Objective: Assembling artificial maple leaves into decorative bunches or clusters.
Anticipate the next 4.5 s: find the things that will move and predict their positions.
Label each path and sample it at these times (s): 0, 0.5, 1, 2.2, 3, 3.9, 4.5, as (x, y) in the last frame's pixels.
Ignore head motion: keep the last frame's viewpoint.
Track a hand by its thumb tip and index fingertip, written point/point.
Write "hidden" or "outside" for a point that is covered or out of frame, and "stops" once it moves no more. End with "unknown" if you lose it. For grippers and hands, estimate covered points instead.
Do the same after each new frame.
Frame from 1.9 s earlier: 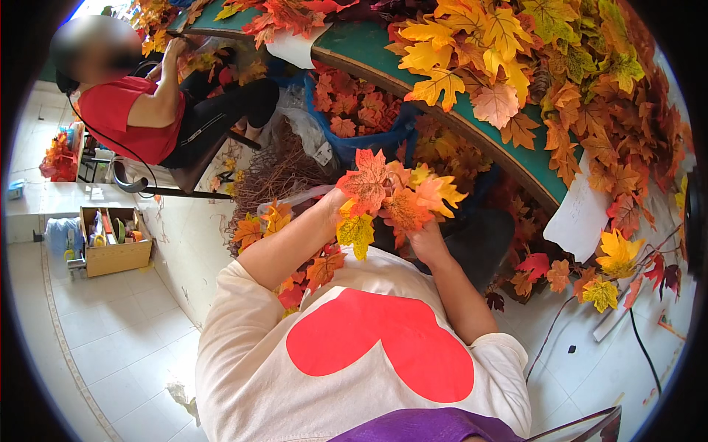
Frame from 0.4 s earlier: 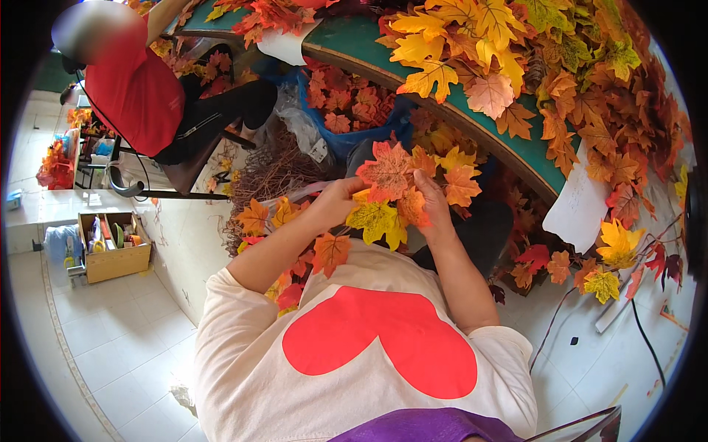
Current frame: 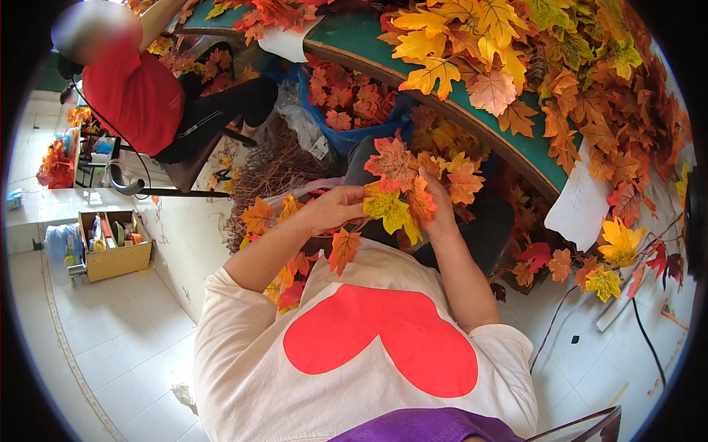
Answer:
artificial maple branch with mixed-color leaves: (398, 197) (400, 197) (403, 197) (405, 197) (391, 209) (391, 219) (387, 217)
left hand: (372, 209)/(382, 203) (380, 201)/(387, 201) (374, 205)/(382, 196) (369, 197)/(375, 198) (391, 194)/(403, 188) (375, 225)/(383, 222) (376, 196)/(392, 193)
right hand: (425, 169)/(413, 165) (427, 177)/(415, 168) (429, 177)/(418, 170) (436, 176)/(425, 168) (410, 184)/(404, 186) (391, 211)/(389, 210) (410, 195)/(394, 189)

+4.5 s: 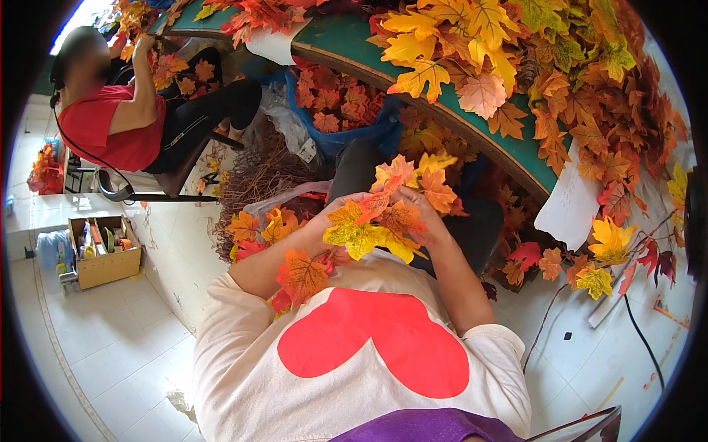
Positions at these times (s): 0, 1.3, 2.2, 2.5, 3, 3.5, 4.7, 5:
artificial maple branch with mixed-color leaves: (376, 221) (392, 190) (370, 188) (367, 179) (369, 174) (375, 173) (383, 174) (381, 177)
left hand: (364, 200)/(380, 197) (384, 183)/(383, 183) (355, 160)/(356, 160) (351, 154)/(351, 153) (354, 151)/(353, 150) (366, 154)/(368, 154) (370, 157)/(372, 156) (370, 159)/(372, 157)
right hand: (398, 199)/(383, 192) (392, 204)/(393, 192) (558, 64)/(558, 48) (554, 52)/(556, 42) (392, 2)/outside outside outside outside

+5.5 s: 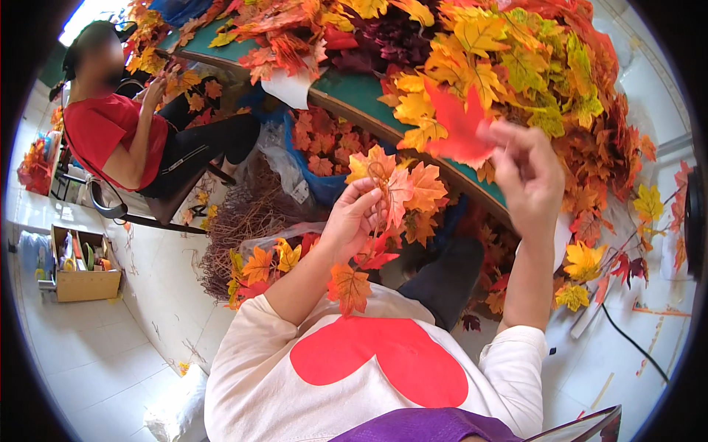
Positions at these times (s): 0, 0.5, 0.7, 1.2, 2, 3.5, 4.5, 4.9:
artificial maple branch with mixed-color leaves: (384, 212) (400, 225) (402, 228) (406, 229) (405, 231) (411, 234) (414, 233) (417, 234)
red maple leaf: (457, 125) (437, 229) (439, 233) (451, 237) (443, 234) (468, 249) stops
left hand: (375, 193)/(374, 185) (398, 211)/(397, 200) (399, 212)/(400, 203) (404, 218)/(405, 208) (400, 219)/(402, 209) (408, 228)/(408, 216) (410, 232)/(411, 220) (416, 244)/(417, 235)
right hand: (499, 151)/(491, 133) (408, 234)/(410, 215) (414, 233)/(421, 204) (414, 238)/(425, 196) (428, 236)/(435, 208) (414, 254)/(434, 215) stops

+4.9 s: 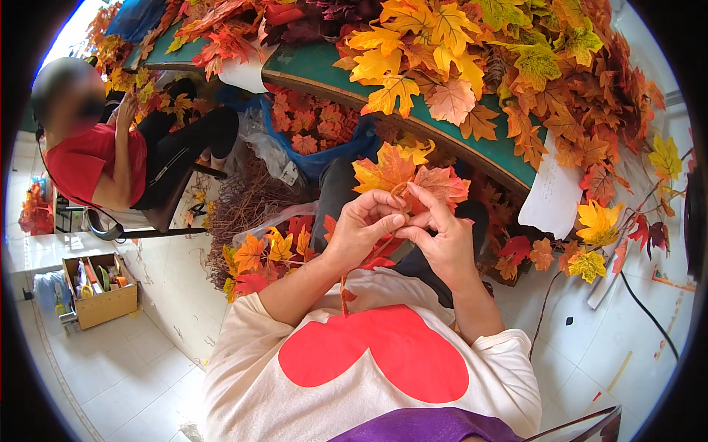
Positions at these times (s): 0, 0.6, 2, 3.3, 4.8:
left hand: (399, 215)/(399, 204) (392, 194)/(393, 185) (368, 190)/(384, 186) (380, 197)/(390, 192) (386, 203)/(395, 201)
right hand: (404, 228)/(415, 186) (402, 208)/(410, 174) (400, 179)/(406, 163) (617, 56)/(611, 48) (564, 25)/(566, 22)

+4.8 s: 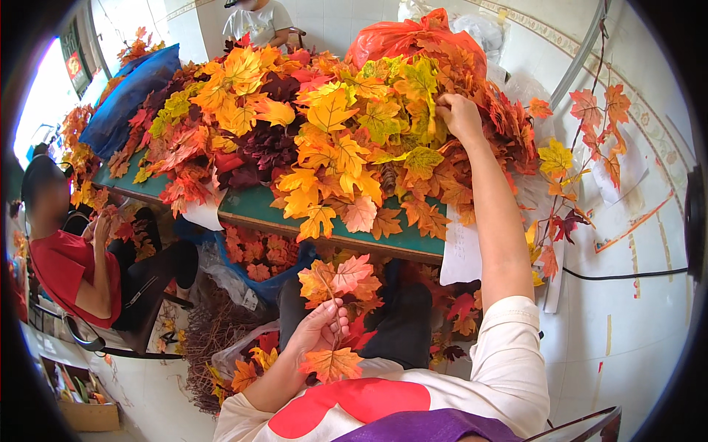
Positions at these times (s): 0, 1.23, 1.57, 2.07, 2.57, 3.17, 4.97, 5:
yellow-green maple leaf: (426, 110) (407, 151) (420, 159) (368, 335) stops
left hand: (330, 305)/(337, 302) (324, 303)/(330, 301) (323, 299)/(329, 296) (336, 304)/(339, 302) (341, 309)/(339, 307) (342, 308)/(341, 307) (353, 318)/(354, 307) (353, 319)/(353, 307)
right hand: (440, 109)/(441, 105) (387, 122)/(391, 120) (421, 116)/(430, 120) (359, 312)/(362, 306) stops

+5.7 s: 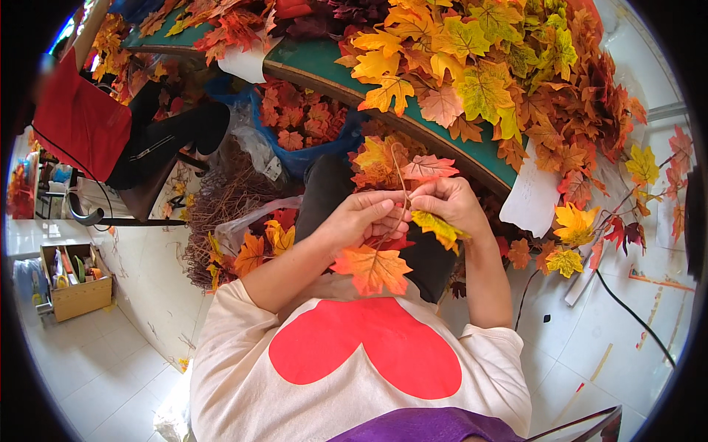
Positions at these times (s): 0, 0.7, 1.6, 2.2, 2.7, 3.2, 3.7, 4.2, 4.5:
artificial maple branch with mixed-color leaves: (398, 208) (378, 210) (363, 198) (358, 204) (357, 210) (365, 199) (380, 197) stops
yellow-green maple leaf: (438, 229) (438, 208) (415, 166) (414, 154) hidden hidden hidden hidden hidden
left hand: (389, 201)/(405, 196) (376, 219)/(392, 209) (371, 176)/(383, 171) (367, 154)/(383, 159) (347, 202)/(352, 206) (358, 182)/(371, 186) (372, 182)/(381, 185) (376, 186)/(382, 195) (379, 188)/(382, 192)
right hand: (415, 199)/(414, 199) (414, 177)/(411, 179) (437, 186)/(432, 181) (384, 195)/(381, 184) (398, 177)/(401, 172) (427, 169)/(432, 155) (389, 188)/(382, 168) (411, 188)/(399, 180) (389, 196)/(384, 181)

